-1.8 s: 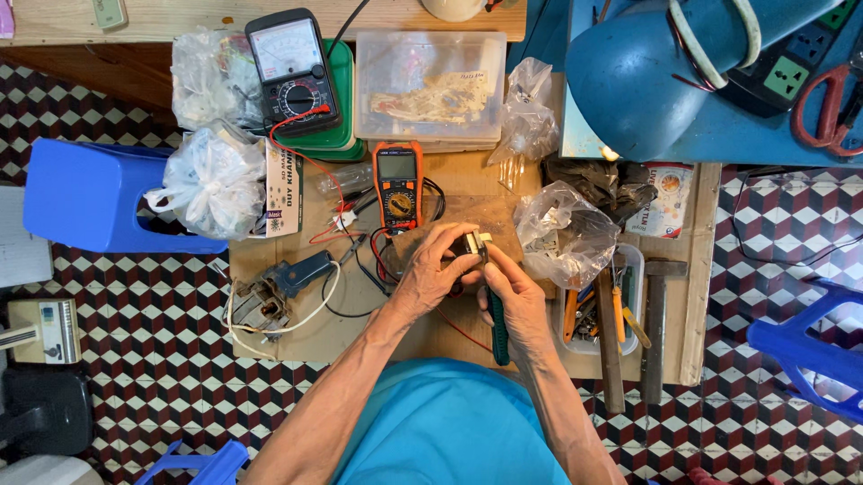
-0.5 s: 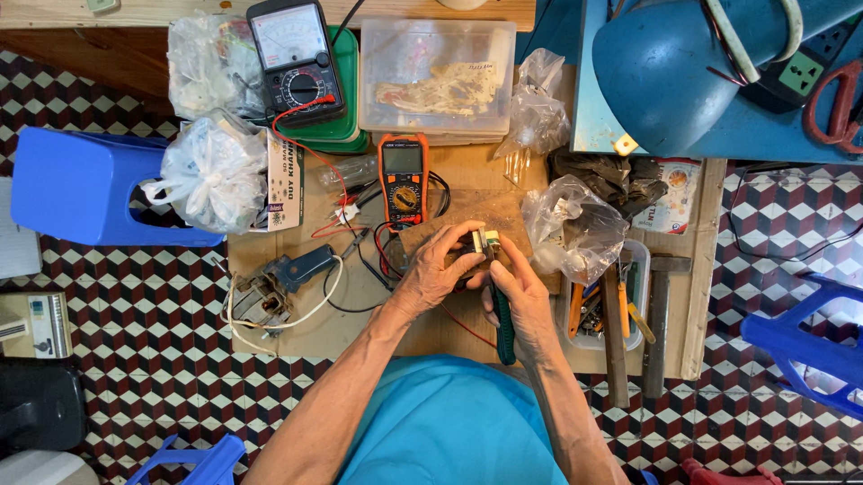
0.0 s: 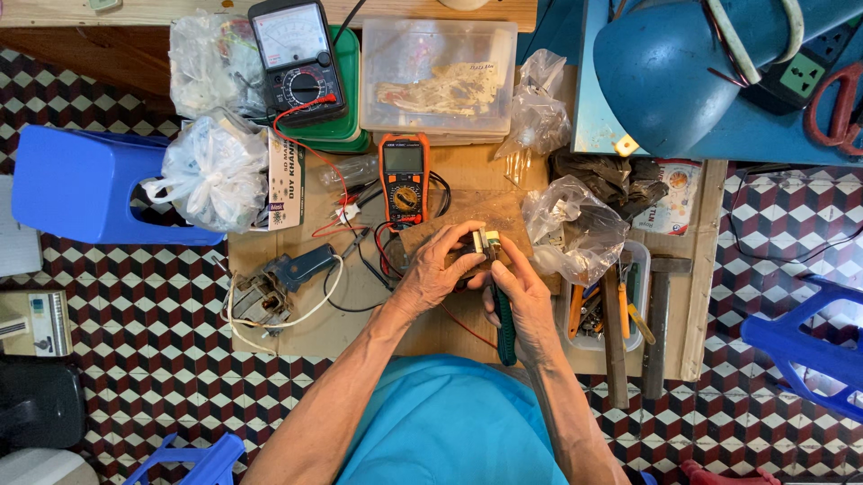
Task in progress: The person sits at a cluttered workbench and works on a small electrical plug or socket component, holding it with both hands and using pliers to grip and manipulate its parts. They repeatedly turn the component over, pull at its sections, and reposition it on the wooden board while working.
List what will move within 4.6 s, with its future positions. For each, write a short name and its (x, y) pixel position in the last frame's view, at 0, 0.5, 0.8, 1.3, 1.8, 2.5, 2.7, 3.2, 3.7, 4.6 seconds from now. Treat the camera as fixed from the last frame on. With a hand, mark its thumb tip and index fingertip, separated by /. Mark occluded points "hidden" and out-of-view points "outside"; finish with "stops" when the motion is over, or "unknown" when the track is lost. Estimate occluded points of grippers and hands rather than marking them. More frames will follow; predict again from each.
small transformer with yellow tape: (485, 241) (483, 242) (488, 248) (494, 256) (490, 255) (498, 268) (500, 263) (499, 266) (495, 264) (491, 261)
green-handled pliers: (502, 313) (495, 304) (498, 308) (502, 313) (496, 314) (510, 329) (517, 321) (509, 315) (503, 322) (498, 318)
left hand: (481, 259)/(480, 226) (477, 258)/(478, 225) (482, 260)/(481, 234) (491, 269)/(487, 242) (487, 271)/(482, 244) (497, 286)/(493, 257) (498, 279)/(494, 252) (496, 281)/(494, 255) (490, 280)/(489, 253) (489, 276)/(485, 248)
right hand: (500, 266)/(499, 235) (487, 272)/(495, 240) (490, 282)/(500, 248) (496, 290)/(505, 252) (493, 292)/(503, 254) (508, 304)/(509, 265) (512, 295)/(508, 260) (494, 301)/(511, 265) (501, 301)/(507, 259) (493, 295)/(502, 259)

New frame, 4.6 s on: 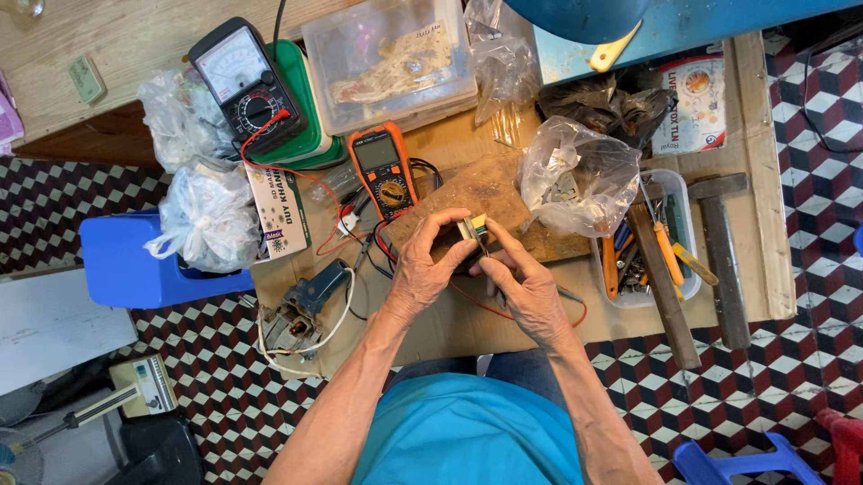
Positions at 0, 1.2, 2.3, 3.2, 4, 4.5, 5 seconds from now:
small transformer with yellow tape: (473, 228) (477, 236) (461, 249) (446, 228) (455, 226) (452, 213) (455, 216)
green-handled pliers: (500, 290) (495, 319) (493, 334) hidden hidden hidden hidden
left hand: (472, 245)/(462, 214) (477, 253)/(468, 225) (446, 272)/(451, 224) (429, 244)/(440, 204) (434, 236)/(460, 212) (439, 232)/(461, 208) (429, 235)/(461, 220)
right hand: (486, 265)/(490, 222) (492, 276)/(487, 247) (476, 308)/(496, 231) (467, 283)/(468, 216) (470, 278)/(479, 217) (466, 259)/(475, 210) (469, 261)/(476, 212)

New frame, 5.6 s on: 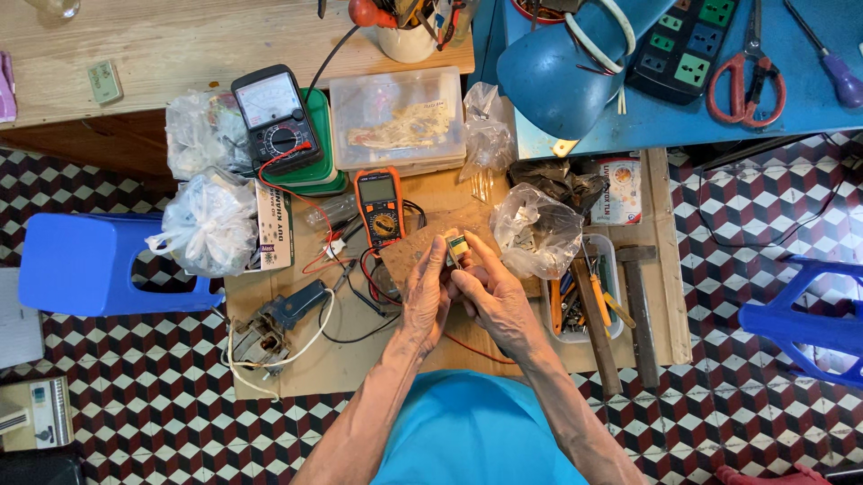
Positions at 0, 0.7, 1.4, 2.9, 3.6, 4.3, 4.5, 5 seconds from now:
green-handled pliers: hidden hidden hidden (507, 325) (493, 317) (497, 317) (492, 316) (485, 324)
left hand: (433, 245)/(458, 240) (435, 247)/(458, 255) (424, 238)/(447, 246) (427, 241)/(457, 231) (428, 247)/(452, 225) stops
right hand: (462, 278)/(466, 236) (464, 284)/(467, 239) (466, 285)/(461, 257) (501, 291)/(493, 264) (487, 276)/(478, 248) (492, 276)/(481, 251) (487, 277)/(475, 254) (479, 298)/(468, 265)

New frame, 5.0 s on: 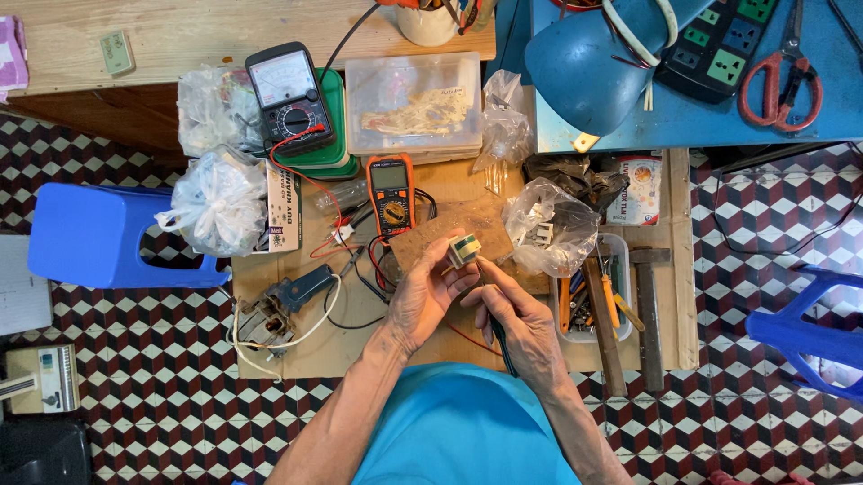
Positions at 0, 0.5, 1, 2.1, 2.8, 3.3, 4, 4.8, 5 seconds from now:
green-handled pliers: (496, 323) (496, 319) (497, 317) (498, 320) (493, 318) (496, 298) (479, 302) (472, 303) (471, 303)
left hand: (437, 243)/(460, 232) (451, 241)/(464, 245) (455, 239)/(466, 245) (458, 241)/(467, 249) (461, 242)/(468, 244) (470, 252)/(464, 225) (454, 253)/(445, 226) (454, 257)/(453, 233) (452, 258)/(450, 234)
right hand: (492, 296)/(481, 262) (492, 284)/(480, 257) (493, 280)/(482, 252) (492, 280)/(479, 256) (487, 278)/(478, 258) (491, 259)/(483, 240) (467, 269)/(460, 250) (463, 276)/(473, 241) (462, 276)/(472, 243)

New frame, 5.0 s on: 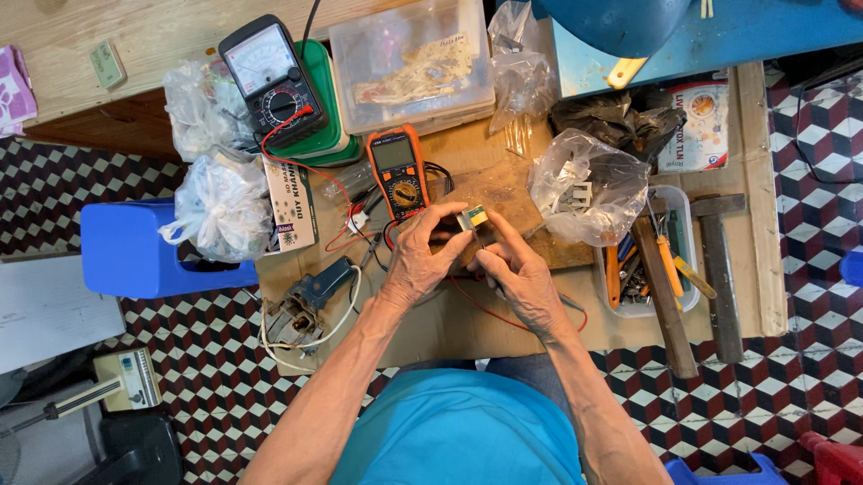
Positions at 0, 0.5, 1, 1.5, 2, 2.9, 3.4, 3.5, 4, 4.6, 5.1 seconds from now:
small transformer with yellow tape: (472, 218) (474, 217) (471, 217) (471, 219) (472, 221) (469, 221) (501, 253) (510, 264) (533, 236) (499, 246) (511, 238)
green-handled pliers: (498, 287) (493, 273) (494, 275) (492, 285) (499, 293) (610, 300) (539, 352) (548, 357) (599, 319) (556, 311) hidden
left hand: (468, 237)/(462, 208) (472, 234)/(465, 207) (470, 235)/(461, 206) (470, 236)/(461, 208) (473, 236)/(463, 208) (466, 239)/(455, 204) (467, 271)/(493, 226) (476, 280)/(493, 231) (512, 256)/(509, 214) (472, 262)/(483, 229) (492, 258)/(508, 229)
right hand: (482, 257)/(492, 214) (484, 252)/(489, 213) (483, 253)/(487, 212) (483, 258)/(489, 226) (486, 259)/(483, 233) (622, 241)/(604, 223) (522, 326)/(544, 234) (521, 324)/(537, 232) (574, 290)/(552, 217) (530, 290)/(517, 224) (533, 278)/(524, 215)

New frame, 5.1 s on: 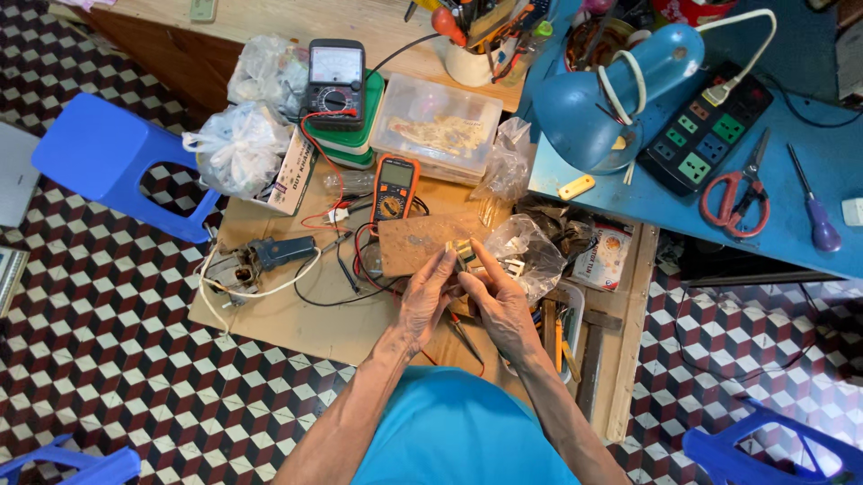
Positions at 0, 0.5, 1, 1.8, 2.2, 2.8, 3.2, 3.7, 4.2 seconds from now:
small transformer with yellow tape: (462, 252) (451, 257) (451, 259) (443, 257) (445, 258) (450, 266) stops
left hand: (447, 256)/(462, 248) (440, 262)/(447, 251) (437, 257)/(449, 255) (432, 265)/(445, 250) (431, 263)/(448, 251) (434, 263)/(455, 265) (427, 261)/(449, 261) (423, 261)/(444, 259) (430, 261)/(443, 257)
right hand: (466, 281)/(476, 244) (456, 284)/(463, 247) (459, 292)/(465, 253) (455, 291)/(459, 253) (457, 293)/(461, 255) (460, 298)/(461, 260) (458, 304)/(463, 264) (461, 304)/(456, 273) (459, 303)/(453, 277)

